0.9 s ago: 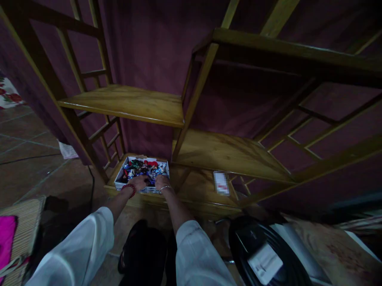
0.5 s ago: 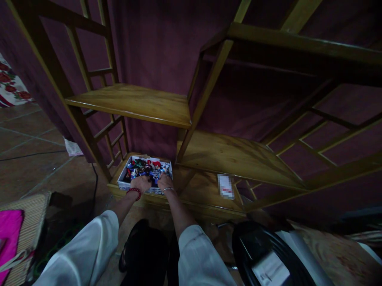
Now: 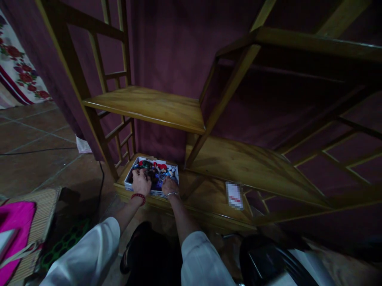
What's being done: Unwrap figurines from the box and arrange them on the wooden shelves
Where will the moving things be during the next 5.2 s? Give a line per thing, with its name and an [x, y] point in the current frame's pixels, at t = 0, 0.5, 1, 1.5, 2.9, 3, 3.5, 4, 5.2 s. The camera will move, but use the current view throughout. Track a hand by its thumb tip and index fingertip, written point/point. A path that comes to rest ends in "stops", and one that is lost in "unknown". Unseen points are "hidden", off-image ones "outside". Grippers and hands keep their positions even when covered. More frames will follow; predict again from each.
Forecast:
left hand: [146, 176]/[145, 171] [139, 174]/[139, 171] [145, 174]/[143, 171] [145, 170]/[146, 164] [142, 179]/[146, 172] [142, 180]/[145, 172] [141, 181]/[145, 178] [145, 178]/[145, 173] [148, 180]/[151, 177]

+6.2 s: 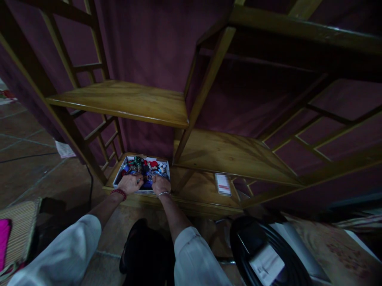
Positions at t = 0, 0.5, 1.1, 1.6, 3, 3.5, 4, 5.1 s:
clear deer figurine: hidden hidden [151, 169] [149, 195] outside outside outside outside
left hand: [142, 179]/[143, 180] [144, 179]/[145, 180] [149, 179]/[150, 184] [146, 215]/[150, 209] outside unknown

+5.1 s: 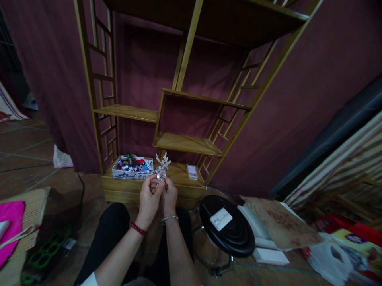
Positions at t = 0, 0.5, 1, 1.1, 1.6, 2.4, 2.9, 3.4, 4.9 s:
clear deer figurine: [161, 171] [157, 168] [154, 167] [154, 167] [154, 165] [152, 166] [153, 165] [155, 165] [157, 168]
left hand: [163, 183]/[157, 176] [157, 177]/[153, 171] [157, 174]/[151, 170] [157, 174]/[150, 170] [154, 174]/[150, 169] [152, 174]/[149, 171] [151, 170]/[151, 171] [152, 170]/[153, 167] [152, 171]/[154, 165]
right hand: [163, 181]/[158, 179] [159, 177]/[155, 174] [158, 175]/[154, 172] [158, 175]/[154, 172] [157, 176]/[153, 173] [155, 176]/[150, 174] [154, 176]/[151, 173] [158, 175]/[153, 171] [162, 176]/[158, 174]

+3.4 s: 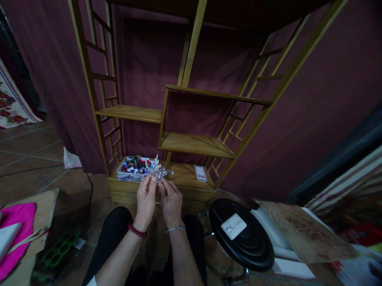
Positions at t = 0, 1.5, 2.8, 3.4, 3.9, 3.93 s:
clear deer figurine: [159, 172] [161, 175] [165, 179] stops
right hand: [162, 184]/[157, 179] [167, 185]/[162, 181] [165, 187]/[160, 187] stops

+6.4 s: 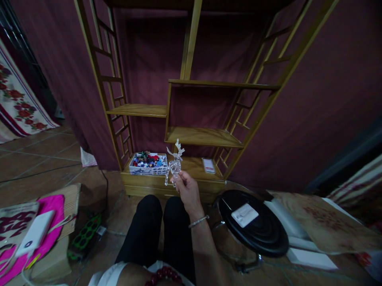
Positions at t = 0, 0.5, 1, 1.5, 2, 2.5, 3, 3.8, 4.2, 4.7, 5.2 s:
clear deer figurine: [175, 165] [179, 162] [185, 153] [189, 146] [190, 142] [198, 138] [202, 140] [208, 138] [211, 136] [218, 132] [229, 121]
right hand: [176, 175]/[174, 179] [181, 173]/[178, 176] [188, 164]/[183, 162] [192, 157]/[187, 153] [193, 152]/[190, 149] [201, 147]/[197, 144] [207, 146]/[203, 146] [209, 144]/[207, 149] [213, 142]/[208, 145] [220, 140]/[215, 141] [229, 132]/[224, 133]

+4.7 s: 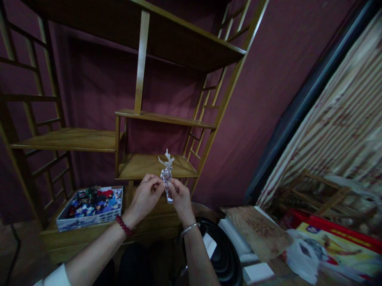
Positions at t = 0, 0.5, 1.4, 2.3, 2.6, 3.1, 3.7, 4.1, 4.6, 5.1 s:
clear deer figurine: [167, 173] [174, 165] [204, 128] [203, 100] [200, 99] [194, 101] [193, 103] [191, 104] stops
left hand: [164, 184]/[166, 186] [178, 178]/[175, 185] [210, 138]/[204, 149] [200, 109]/[203, 111] [198, 110]/[201, 111] [196, 109]/[198, 111] [192, 109]/[195, 106] [193, 109]/[196, 109] stops
right hand: [168, 183]/[165, 183] [175, 177]/[171, 175] [205, 142]/[201, 144] [201, 109]/[200, 113] [198, 108]/[197, 111] [195, 109]/[193, 112] [192, 111]/[190, 113] [190, 112]/[189, 114] stops

